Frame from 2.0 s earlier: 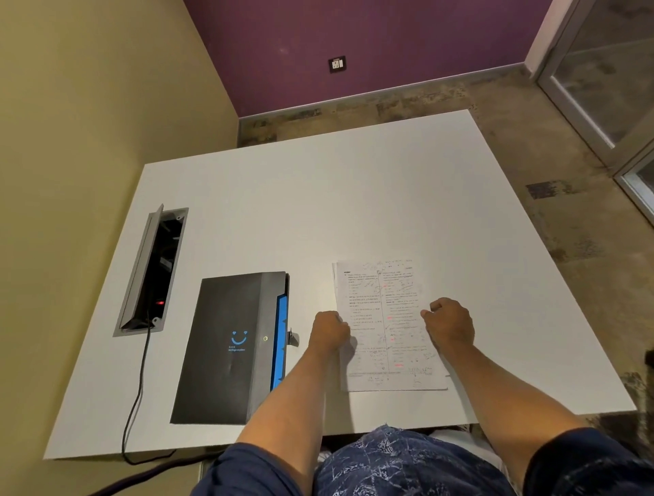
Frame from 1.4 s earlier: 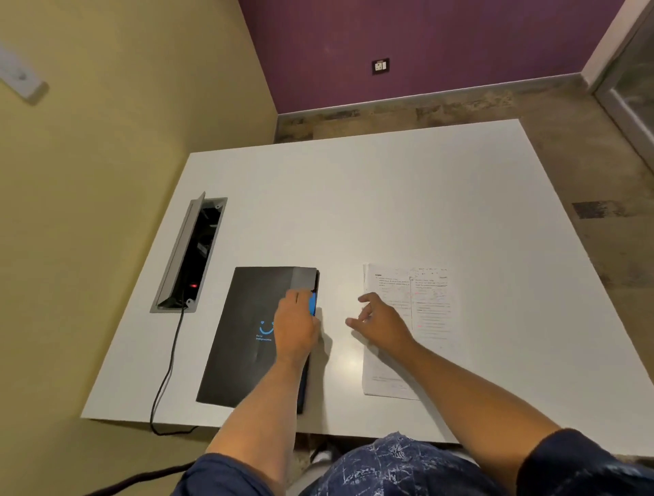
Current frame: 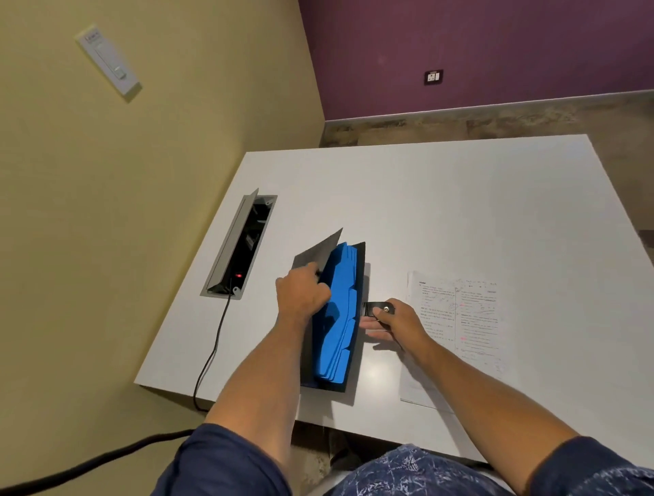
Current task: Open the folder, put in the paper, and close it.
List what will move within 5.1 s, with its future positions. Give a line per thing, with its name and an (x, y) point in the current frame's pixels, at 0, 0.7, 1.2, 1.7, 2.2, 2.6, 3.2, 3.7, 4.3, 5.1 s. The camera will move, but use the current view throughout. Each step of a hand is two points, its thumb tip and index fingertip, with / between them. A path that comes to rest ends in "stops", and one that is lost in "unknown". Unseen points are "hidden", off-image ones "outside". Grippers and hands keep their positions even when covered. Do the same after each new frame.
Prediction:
black expanding folder with blue dividers: (327, 315) (346, 311) (354, 313) (352, 310) (352, 310) (351, 309) (352, 308) (343, 307) (339, 313) (363, 308)
stack of printed paper sheets: (455, 335) (455, 335) (454, 343) (455, 344) (452, 343) (448, 336) (477, 239) (411, 282) (392, 290) (371, 294)
left hand: (317, 288)/(315, 283) (328, 279)/(329, 272) (344, 284)/(342, 271) (340, 280)/(337, 268) (340, 280)/(338, 269) (341, 279)/(340, 267) (342, 279)/(341, 267) (337, 271)/(336, 261) (345, 276)/(345, 265) (356, 270)/(351, 263)
right hand: (374, 309)/(372, 312) (413, 304)/(418, 307) (459, 348)/(513, 349) (467, 344)/(500, 358) (465, 342)/(491, 340) (467, 333)/(470, 314) (488, 262)/(496, 245) (434, 273)/(428, 254) (412, 266)/(410, 251) (385, 281)/(386, 266)

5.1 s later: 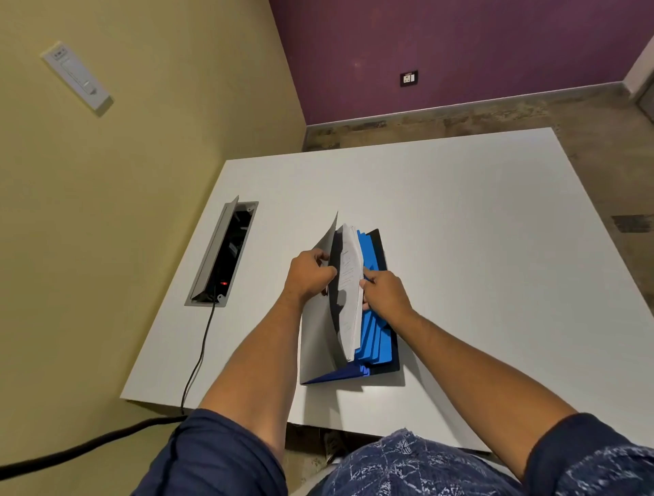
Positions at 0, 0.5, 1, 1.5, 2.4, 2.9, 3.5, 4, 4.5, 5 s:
black expanding folder with blue dividers: (342, 307) (345, 310) (352, 321) (360, 323) (371, 324) (371, 320) (371, 313) stops
stack of printed paper sheets: (350, 292) (356, 301) (380, 315) hidden hidden hidden hidden hidden hidden hidden
left hand: (334, 270)/(329, 264) (339, 279)/(337, 272) (367, 292)/(362, 283) (371, 318)/(350, 294) (357, 335)/(327, 316) (358, 335)/(329, 315) (354, 338)/(322, 298) (346, 346)/(325, 296) (343, 346)/(329, 293) (345, 348)/(334, 295)
right hand: (363, 279)/(363, 264) (367, 285)/(369, 266) (409, 315)/(406, 318) (423, 318)/(420, 316) (428, 360)/(422, 365) (422, 321)/(411, 310) (399, 297)/(402, 301) (397, 283)/(405, 261) (426, 296)/(433, 289) (414, 314)/(414, 303)

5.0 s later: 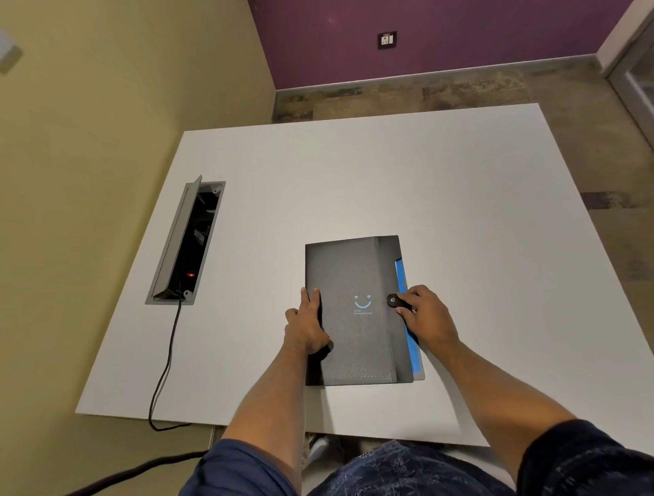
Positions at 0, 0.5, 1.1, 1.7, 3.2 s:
black expanding folder with blue dividers: (359, 310) (358, 310) (358, 309) (357, 308) (283, 174)
left hand: (329, 347)/(315, 289) (328, 349)/(316, 290) (329, 347)/(316, 288) (325, 331)/(299, 305) (260, 217)/(242, 208)
right hand: (401, 309)/(400, 295) (392, 307)/(396, 308) (402, 326)/(400, 320) (395, 308)/(404, 304) (310, 198)/(324, 190)

